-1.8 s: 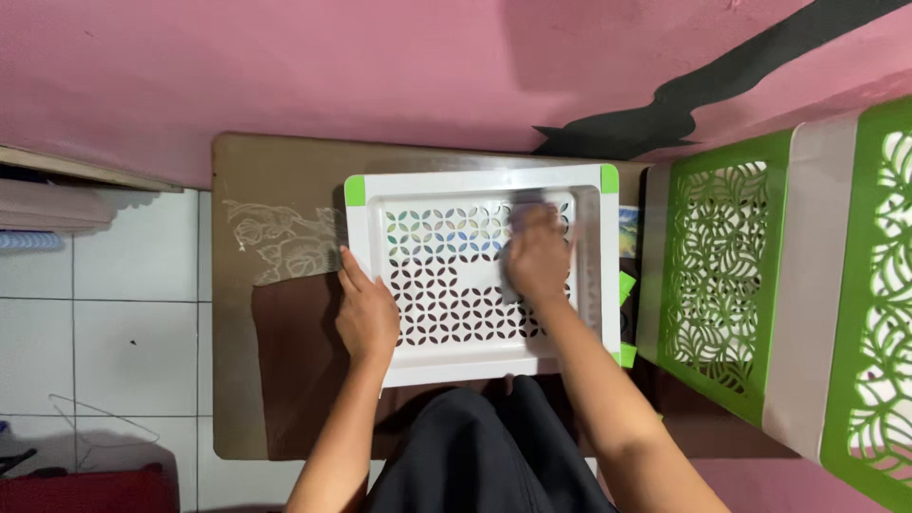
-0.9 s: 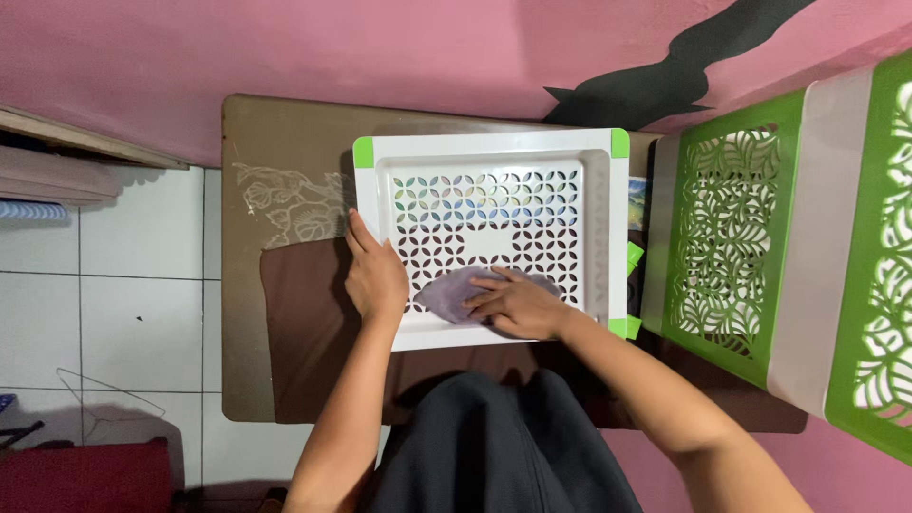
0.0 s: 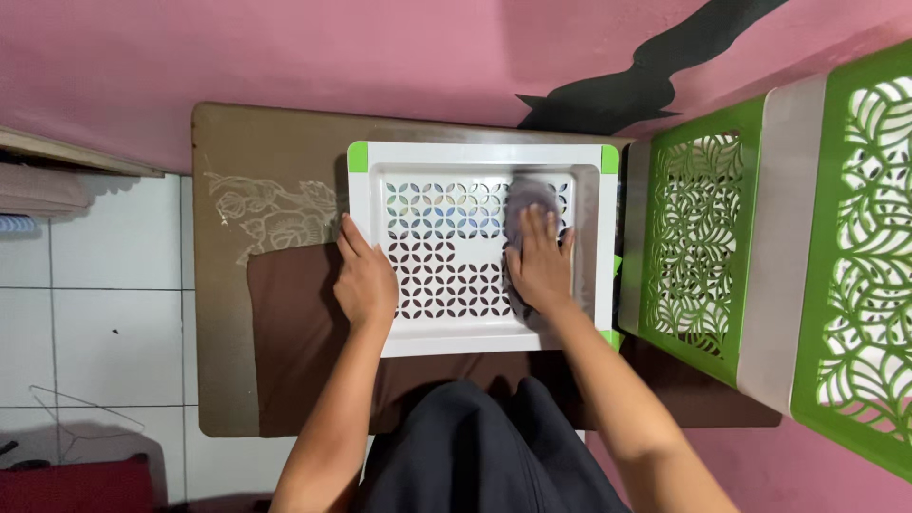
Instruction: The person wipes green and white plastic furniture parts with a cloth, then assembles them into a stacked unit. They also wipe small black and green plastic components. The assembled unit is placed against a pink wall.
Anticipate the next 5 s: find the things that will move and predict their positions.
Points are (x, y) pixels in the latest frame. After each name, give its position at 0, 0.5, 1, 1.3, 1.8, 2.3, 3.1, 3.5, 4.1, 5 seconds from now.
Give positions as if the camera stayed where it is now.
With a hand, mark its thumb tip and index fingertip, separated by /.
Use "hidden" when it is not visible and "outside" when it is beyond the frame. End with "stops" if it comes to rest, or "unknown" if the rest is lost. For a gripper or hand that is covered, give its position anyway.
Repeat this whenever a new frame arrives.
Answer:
white perforated plastic tray with green corners: (482, 249) (484, 253) (482, 250) (490, 254) (490, 255) (489, 252) (486, 251) (486, 254) (484, 258) (501, 248)
purple-gray cloth: (532, 221) (540, 170) (535, 158) (431, 173) (490, 164) (515, 159) (499, 157) (521, 164) (560, 209) (396, 214)
right hand: (506, 257)/(511, 228) (538, 161)/(547, 135) (548, 137)/(555, 132) (410, 175)/(421, 148) (491, 164)/(500, 152) (491, 167)/(502, 152) (490, 168)/(506, 151) (513, 164)/(524, 146) (588, 205)/(600, 178) (376, 245)/(350, 214)

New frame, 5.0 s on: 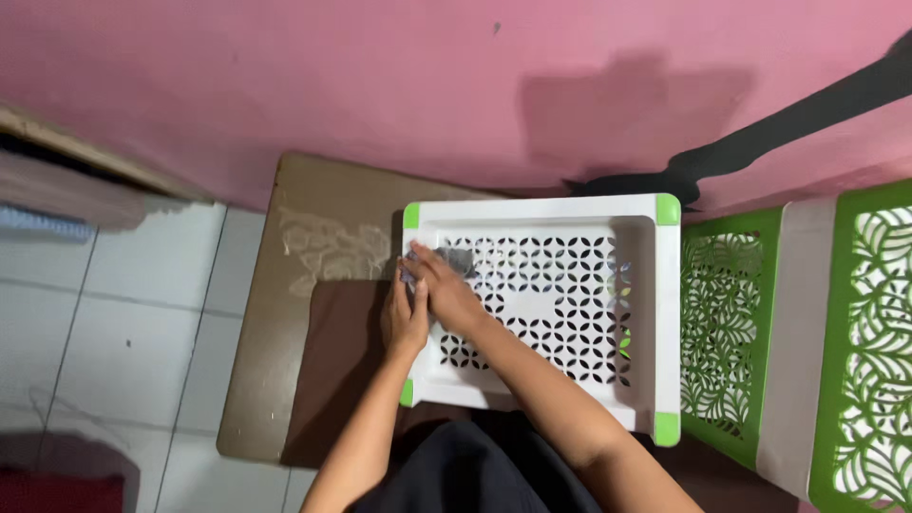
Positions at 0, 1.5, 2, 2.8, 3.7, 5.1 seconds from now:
white perforated plastic tray with green corners: (534, 309) (539, 335) (535, 308) (530, 309) (526, 305) (523, 300)
purple-gray cloth: (445, 262) (446, 246) (455, 358) (444, 375) (447, 368) (556, 361)
left hand: (424, 282)/(400, 260) (449, 336)/(418, 265) (442, 279)/(424, 245) (436, 276)/(412, 244) (434, 274)/(410, 241) (429, 272)/(406, 239)
right hand: (421, 287)/(404, 255) (448, 254)/(438, 224) (451, 389)/(424, 377) (436, 412)/(410, 401) (436, 424)/(416, 416) (537, 403)/(528, 394)

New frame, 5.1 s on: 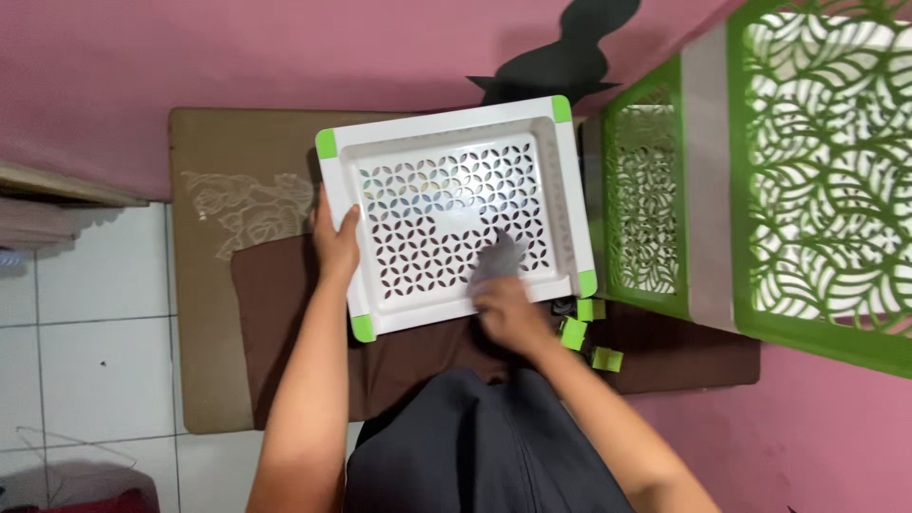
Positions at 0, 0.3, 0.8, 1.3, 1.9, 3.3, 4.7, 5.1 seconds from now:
white perforated plastic tray with green corners: (456, 218) (453, 216) (459, 214) (457, 222) (458, 222) (448, 217) (406, 205) (403, 206)
purple-gray cloth: (496, 265) (476, 260) (431, 253) (406, 288) (406, 282) (433, 272) (505, 239) (472, 263)
left hand: (355, 210)/(323, 182) (352, 209)/(323, 180) (355, 209)/(325, 182) (356, 207)/(324, 180) (356, 207)/(326, 181) (346, 197)/(313, 173) (492, 268)/(510, 268) (504, 282)/(513, 265)
right hand: (487, 309)/(475, 302) (464, 290)/(458, 279) (398, 312)/(399, 307) (403, 333)/(391, 327) (386, 321)/(374, 304) (425, 322)/(408, 304) (539, 239)/(538, 223) (537, 238)/(536, 223)

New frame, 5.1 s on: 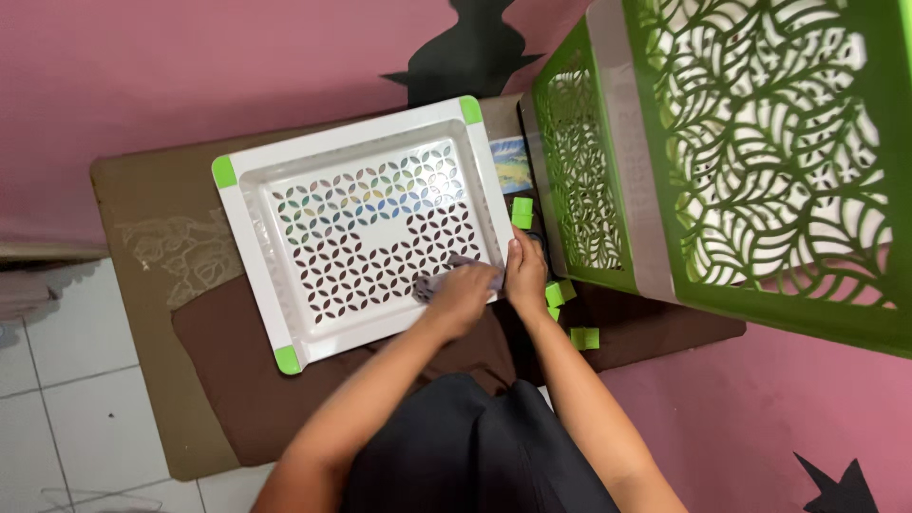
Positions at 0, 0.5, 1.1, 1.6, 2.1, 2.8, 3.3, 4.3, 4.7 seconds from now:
white perforated plastic tray with green corners: (373, 231) (377, 234) (373, 242) (385, 244) (373, 250) (324, 236) (348, 271) (403, 239) (406, 237)
purple-gray cloth: (450, 278) (465, 243) (484, 179) (497, 211) (495, 202) (463, 268) (488, 235) (383, 262) (352, 232)
left hand: (486, 292)/(493, 274) (473, 257)/(468, 240) (475, 323)/(488, 287) (493, 331)/(491, 296) (476, 327)/(485, 294) (256, 376)/(260, 302) (246, 376)/(263, 336) (379, 282)/(357, 245) (384, 282)/(362, 251)
right hand: (515, 242)/(513, 226) (492, 268)/(509, 233) (476, 216)/(480, 172) (490, 250)/(495, 209) (499, 226)/(511, 207) (438, 248)/(450, 222) (476, 240)/(492, 214) (398, 262)/(389, 226) (372, 233)/(356, 218)

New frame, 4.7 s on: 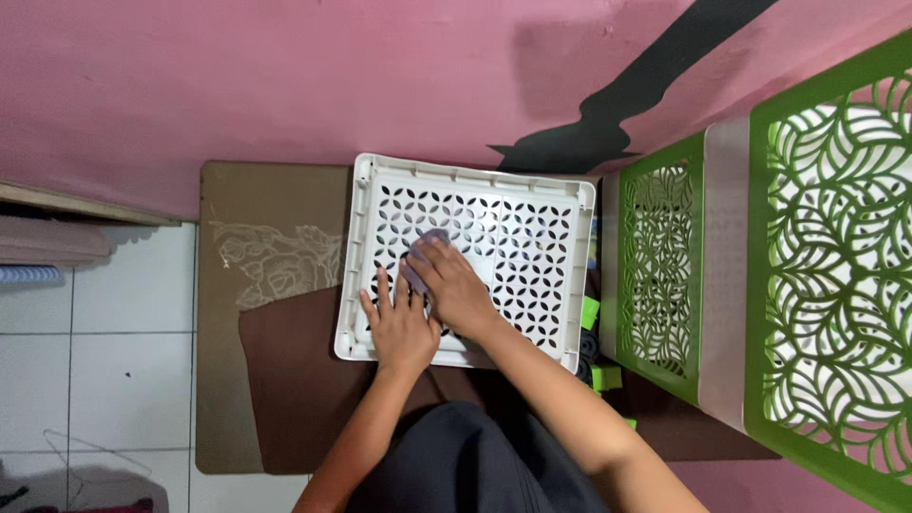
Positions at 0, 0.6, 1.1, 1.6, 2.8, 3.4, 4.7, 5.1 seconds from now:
white perforated plastic tray with green corners: (467, 265) (476, 261) (479, 259) (478, 253) (473, 268) (469, 267) (485, 259) (485, 256)
purple-gray cloth: (425, 256) (507, 192) (552, 172) (557, 181) (568, 249) (504, 329) (446, 356) (464, 359)
left hand: (439, 305)/(422, 270) (498, 282)/(454, 230) (506, 279)/(458, 225) (502, 275)/(456, 221) (498, 282)/(452, 231) (494, 282)/(448, 230) (403, 285)/(358, 294) (399, 282)/(351, 286)
right hand: (442, 260)/(432, 245) (507, 210)/(520, 177) (545, 177)/(557, 177) (551, 205)/(565, 183) (566, 277)/(587, 249) (509, 348)/(504, 314) (463, 367)/(463, 351) (489, 370)/(484, 363)

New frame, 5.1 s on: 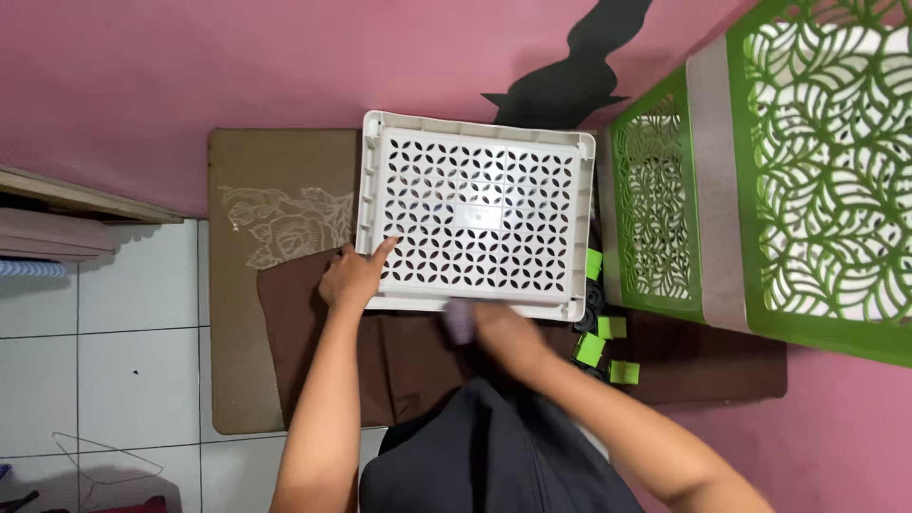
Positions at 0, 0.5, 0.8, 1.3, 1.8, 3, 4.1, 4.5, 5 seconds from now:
white perforated plastic tray with green corners: (477, 217) (470, 210) (470, 208) (471, 210) (468, 207) (465, 206) (439, 235) (441, 233) (422, 254)
purple-gray cloth: (460, 319) (522, 316) (422, 313) (423, 316) (463, 231) (433, 241) (580, 232) (603, 203) (510, 233)
left hand: (393, 242)/(346, 252) (387, 239)/(339, 249) (388, 236)/(341, 245) (390, 236)/(341, 244) (415, 256)/(343, 237) (418, 261)/(341, 235) (277, 272)/(304, 238) (285, 279)/(276, 268) (537, 353)/(499, 299)
right hand: (485, 328)/(480, 322) (538, 318)/(526, 303) (451, 315)/(435, 290) (450, 317)/(431, 290) (479, 249)/(466, 214) (437, 229)/(441, 217) (609, 181)/(578, 174) (609, 186)/(582, 185) (524, 270)/(528, 211)

